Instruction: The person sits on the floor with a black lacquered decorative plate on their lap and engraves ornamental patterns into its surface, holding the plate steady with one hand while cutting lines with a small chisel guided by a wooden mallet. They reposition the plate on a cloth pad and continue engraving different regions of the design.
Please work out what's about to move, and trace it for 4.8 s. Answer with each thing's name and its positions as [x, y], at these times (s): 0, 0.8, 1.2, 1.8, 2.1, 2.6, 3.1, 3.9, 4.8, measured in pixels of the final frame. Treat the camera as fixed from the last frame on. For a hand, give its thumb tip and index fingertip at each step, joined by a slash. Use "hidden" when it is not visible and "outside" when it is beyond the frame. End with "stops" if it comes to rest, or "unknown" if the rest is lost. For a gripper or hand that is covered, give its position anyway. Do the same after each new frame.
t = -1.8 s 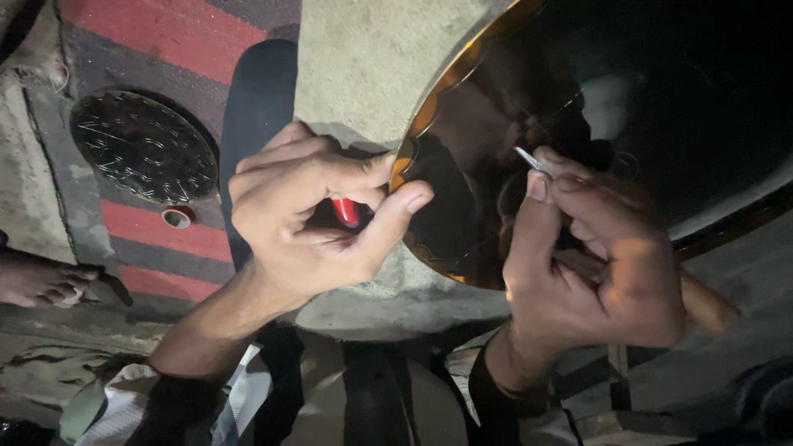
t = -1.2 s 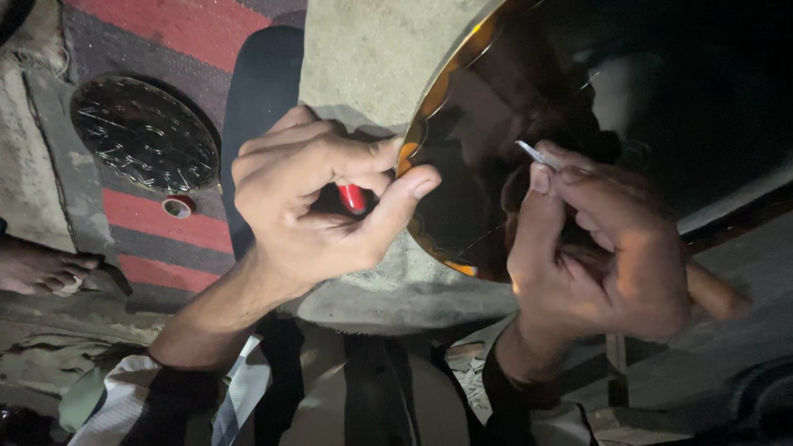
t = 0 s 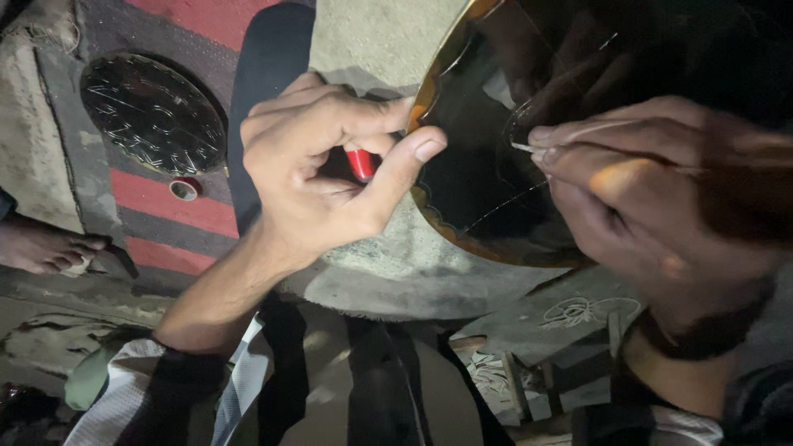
large black plate with gold scalloped rim: [616, 89] [617, 152] [608, 150] [609, 148] [621, 154] [613, 146] [639, 194] [652, 162] [622, 96]
small chisel with wooden handle: [657, 161] [654, 215] [640, 220] [644, 213] [654, 229] [651, 215] [675, 276] [719, 245] [654, 196]
left hand: [435, 132]/[405, 114] [430, 110]/[410, 111] [440, 105]/[416, 115] [440, 101]/[412, 119] [436, 102]/[411, 115] [441, 93]/[408, 121] [455, 138]/[421, 161] [440, 75]/[408, 5] [444, 129]/[423, 58]
right hand: [522, 166]/[547, 164] [553, 166]/[566, 182] [539, 171]/[555, 186] [537, 188]/[551, 199] [530, 202]/[540, 203] [538, 205]/[547, 203] [574, 250]/[586, 258] [626, 205]/[647, 204] [560, 125]/[579, 151]

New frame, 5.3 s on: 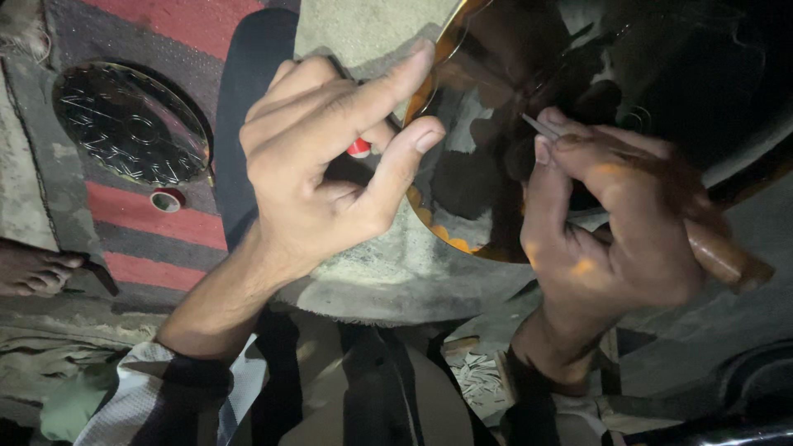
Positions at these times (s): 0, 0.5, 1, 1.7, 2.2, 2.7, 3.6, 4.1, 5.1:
large black plate with gold scalloped rim: [607, 99] [609, 101] [610, 111] [606, 124] [604, 123] [602, 123] [598, 122] [595, 124] [607, 146]
small chisel with wooden handle: [644, 198] [629, 205] [620, 213] [638, 216] [650, 209] [677, 202] [614, 213] [621, 215] [634, 230]
left hand: [432, 123]/[419, 56] [433, 122]/[419, 55] [431, 117]/[416, 56] [431, 121]/[416, 69] [417, 131]/[409, 67] unknown
right hand: [545, 127]/[562, 150] [539, 139]/[557, 162] [524, 148]/[545, 175] [511, 192]/[536, 199] [535, 212]/[549, 204] [581, 165]/[607, 171] [535, 145]/[548, 170] [512, 162]/[532, 185] [531, 197]/[550, 212]

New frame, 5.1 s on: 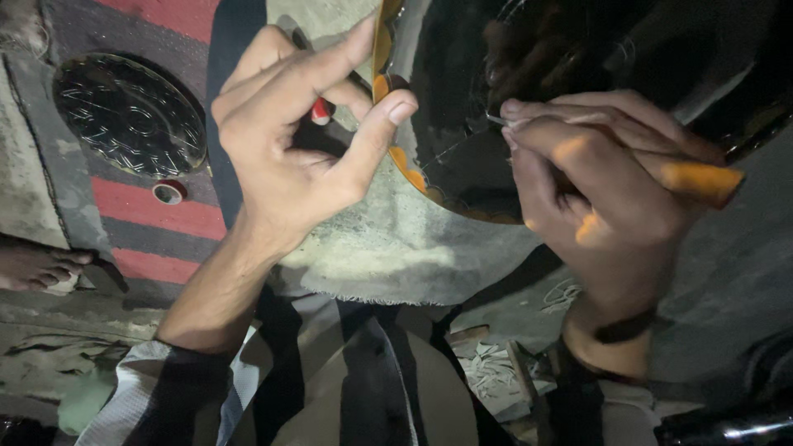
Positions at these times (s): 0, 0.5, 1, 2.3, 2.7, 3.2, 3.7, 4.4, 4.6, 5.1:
large black plate with gold scalloped rim: [582, 64] [586, 57] hidden outside outside outside [569, 7] [576, 10] [574, 17] [563, 55]
small chisel with wooden handle: [615, 152] [602, 168] [726, 186] [621, 103] [613, 117] [600, 124] [604, 118] [622, 107] [620, 112] [587, 158]
right hand: [508, 132]/[526, 140] [510, 136]/[520, 141] [635, 143]/[664, 154] [536, 28]/[553, 42] [528, 45]/[540, 61] [516, 59]/[520, 79] [507, 65]/[520, 85] [489, 113]/[520, 118] [491, 104]/[526, 116] [508, 109]/[515, 124]

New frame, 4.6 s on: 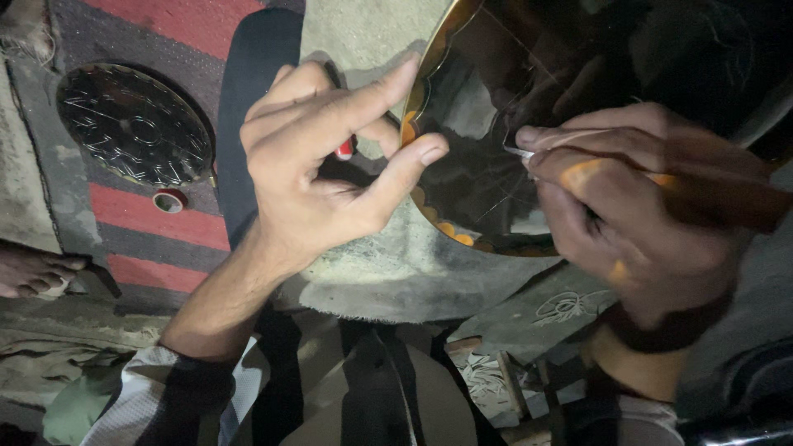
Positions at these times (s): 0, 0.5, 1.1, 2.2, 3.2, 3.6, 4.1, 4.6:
large black plate with gold scalloped rim: [605, 92] [590, 121] [579, 138] [594, 141] [637, 139] [611, 106] [583, 81] [591, 79]
small chisel with wooden handle: [644, 181] [605, 209] [616, 218] [641, 229] [708, 227] [654, 184] [628, 178] [635, 182]
left hand: [433, 141]/[406, 66] [414, 136]/[403, 70] [416, 141]/[404, 89] [420, 137]/[414, 88] [422, 111]/[373, 24] [416, 137]/[404, 54] [441, 121]/[411, 41] [440, 116]/[415, 36]
right hand: [520, 159]/[557, 176] [531, 157]/[538, 174] [506, 190]/[526, 197] [545, 208]/[555, 210] [603, 195]/[630, 193] [561, 135]/[582, 151] [543, 102]/[561, 121] [548, 119]/[560, 137]

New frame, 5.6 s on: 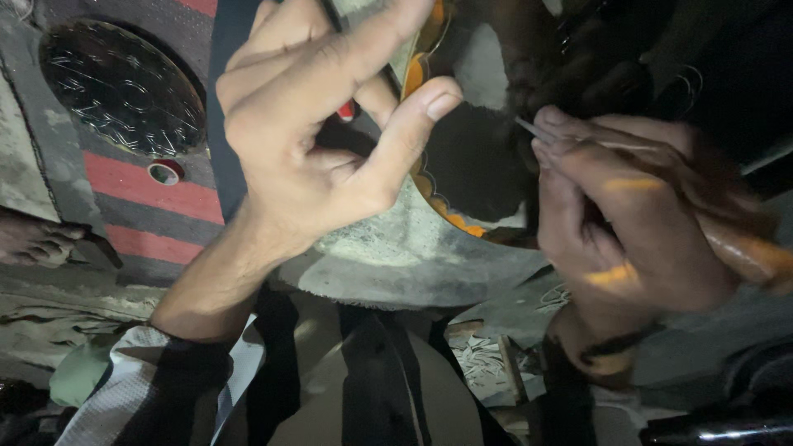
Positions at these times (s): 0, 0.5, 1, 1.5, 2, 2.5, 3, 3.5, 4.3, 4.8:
large black plate with gold scalloped rim: [622, 77] [624, 79] [619, 93] [624, 101] [614, 105] [643, 99] [649, 120] [664, 114] [703, 108] [716, 112]
small chisel with wooden handle: [657, 198] [658, 189] [662, 190] [669, 194] [653, 198] [669, 204] [695, 221] [699, 230] [665, 246] outside
left hand: [421, 92]/[414, 7] [414, 93]/[408, 5] [426, 90]/[430, 19] [427, 34]/[383, 44] [409, 112]/[406, 30] [416, 101]/[404, 21] [417, 101]/[411, 19] [436, 91]/[424, 14] [443, 82]/outside [439, 94]/[429, 1]
right hand: [538, 147]/[559, 150] [536, 196]/[536, 169] [549, 195]/[561, 183] [570, 147]/[569, 154] [550, 141]/[553, 156] [533, 156]/[555, 179] [535, 176]/[570, 192] [550, 193]/[585, 202] [579, 198]/[586, 206] [771, 211]/outside

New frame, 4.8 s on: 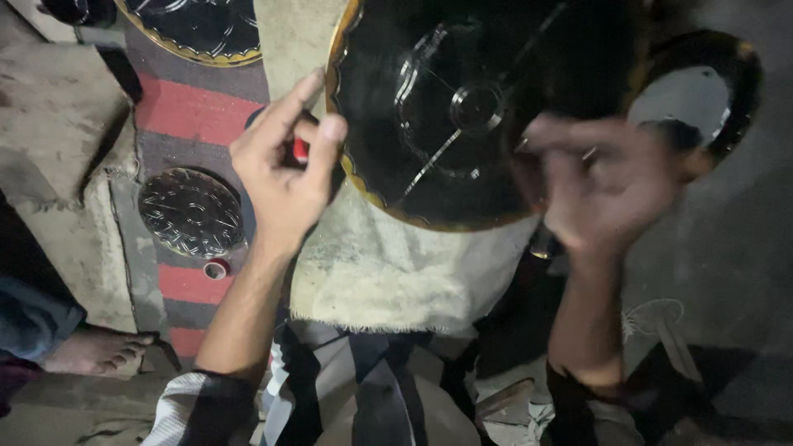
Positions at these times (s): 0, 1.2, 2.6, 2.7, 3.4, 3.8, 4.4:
large black plate with gold scalloped rim: [487, 87] [465, 137] [469, 113] [468, 113] [468, 126] stops
small chisel with wooden handle: [613, 155] [587, 255] [514, 214] [514, 215] [516, 211] [517, 221] [517, 237]
left hand: [339, 117]/[315, 75] [347, 204]/[304, 146] [400, 217]/[368, 152] [400, 217]/[370, 151] [392, 218]/[367, 152] [383, 225]/[364, 157] [382, 227]/[364, 155]
right hand: [548, 128]/[564, 120] [557, 225]/[586, 247] [468, 192]/[478, 191] [474, 191]/[479, 190] [473, 190]/[476, 190] [468, 209]/[472, 207] [466, 231]/[467, 228]

